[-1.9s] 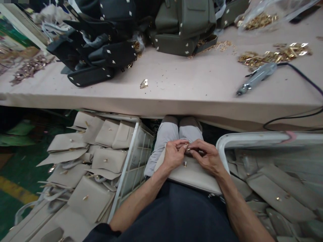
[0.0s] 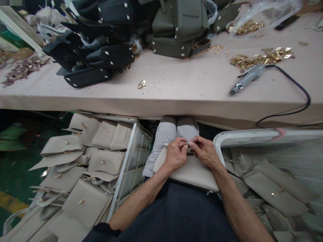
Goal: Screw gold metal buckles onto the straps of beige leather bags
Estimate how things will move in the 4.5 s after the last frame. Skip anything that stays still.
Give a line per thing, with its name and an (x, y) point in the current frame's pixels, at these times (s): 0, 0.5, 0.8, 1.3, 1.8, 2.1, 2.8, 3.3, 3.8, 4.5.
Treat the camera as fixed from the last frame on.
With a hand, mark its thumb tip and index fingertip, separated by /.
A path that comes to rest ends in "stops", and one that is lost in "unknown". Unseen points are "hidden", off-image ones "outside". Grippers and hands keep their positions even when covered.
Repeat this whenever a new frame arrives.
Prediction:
beige leather bag: (189, 172) (190, 172) (190, 171) (190, 173) (190, 173) (191, 173) (176, 159) (170, 152) (164, 152) (166, 156)
gold metal buckle: (188, 145) (190, 144) (190, 144) (189, 145) (189, 146) (190, 145) (179, 147) (173, 139) (166, 135) (171, 140)
left hand: (187, 146)/(188, 142) (187, 147)/(189, 142) (188, 148)/(188, 142) (186, 149)/(185, 142) (187, 148)/(185, 142) (188, 148)/(187, 143) (179, 154)/(178, 151) (172, 144)/(170, 139) (167, 142)/(167, 139) (169, 145)/(172, 142)
right hand: (189, 143)/(190, 145) (192, 140)/(193, 144) (192, 140)/(193, 143) (189, 149)/(189, 144) (190, 144)/(189, 144) (191, 143)/(190, 144) (180, 143)/(182, 149) (170, 134)/(175, 140) (161, 126)/(164, 129) (141, 87)/(144, 84)

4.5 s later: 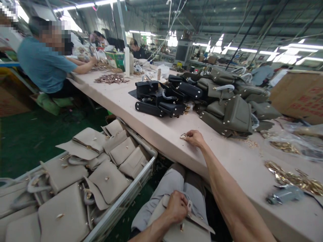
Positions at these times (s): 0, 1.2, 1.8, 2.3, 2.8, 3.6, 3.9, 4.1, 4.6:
beige leather bag: (178, 225) (191, 241) (189, 241) (189, 240) (189, 239) (189, 239) (189, 240) (191, 237) (194, 238)
gold buckle backing plate: (184, 136) (193, 207) (191, 208) (192, 210) (193, 211) (192, 209) (192, 210) (194, 206) (195, 208)
left hand: (186, 212)/(189, 210) (190, 212)/(195, 214) (190, 213)/(194, 213) (190, 214)/(194, 210) (191, 213)/(196, 209) (195, 213)/(195, 210) (196, 212)/(196, 211) (195, 214)/(196, 215) (198, 209)/(199, 210)
right hand: (184, 138)/(186, 136) (196, 204)/(195, 204) (194, 204)/(193, 204) (196, 208)/(194, 204) (196, 208)/(194, 203) (196, 204)/(194, 202) stops

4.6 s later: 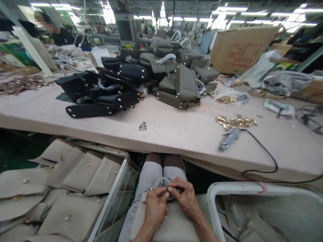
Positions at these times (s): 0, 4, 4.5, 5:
beige leather bag: (171, 222) (173, 201) (172, 197) (170, 194)
gold buckle backing plate: (168, 192) (171, 188) (170, 185) (169, 182)
right hand: (169, 188)/(168, 188) (182, 125)/(185, 118) (198, 116)/(201, 110) (192, 114)/(197, 110)

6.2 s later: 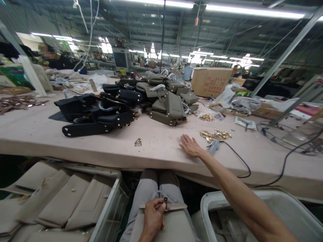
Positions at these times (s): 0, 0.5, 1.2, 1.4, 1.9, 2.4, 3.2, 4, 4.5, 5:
right hand: (180, 144)/(181, 137) (187, 170)/(184, 157) (169, 153)/(172, 145) (171, 153)/(173, 144) (186, 149)/(188, 143) (183, 153)/(186, 145) (208, 147)/(218, 147) (217, 138)/(218, 140) (215, 136)/(217, 140) unknown

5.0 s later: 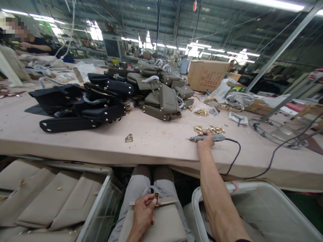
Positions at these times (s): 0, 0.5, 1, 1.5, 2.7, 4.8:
beige leather bag: (158, 222) (158, 222) (158, 222) (158, 223) (157, 228) hidden
gray corded electric screwdriver: (209, 138) (209, 138) (209, 138) (209, 139) (175, 175) (198, 143)

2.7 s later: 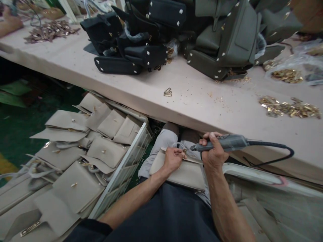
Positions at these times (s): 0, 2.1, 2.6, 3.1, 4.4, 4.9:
gray corded electric screwdriver: (221, 144) (264, 118) (279, 117) (283, 117) stops
right hand: (212, 134)/(213, 137) (259, 108)/(261, 111) (291, 106)/(290, 111) (286, 107)/(291, 111) (288, 107)/(293, 114) (288, 107)/(293, 115)

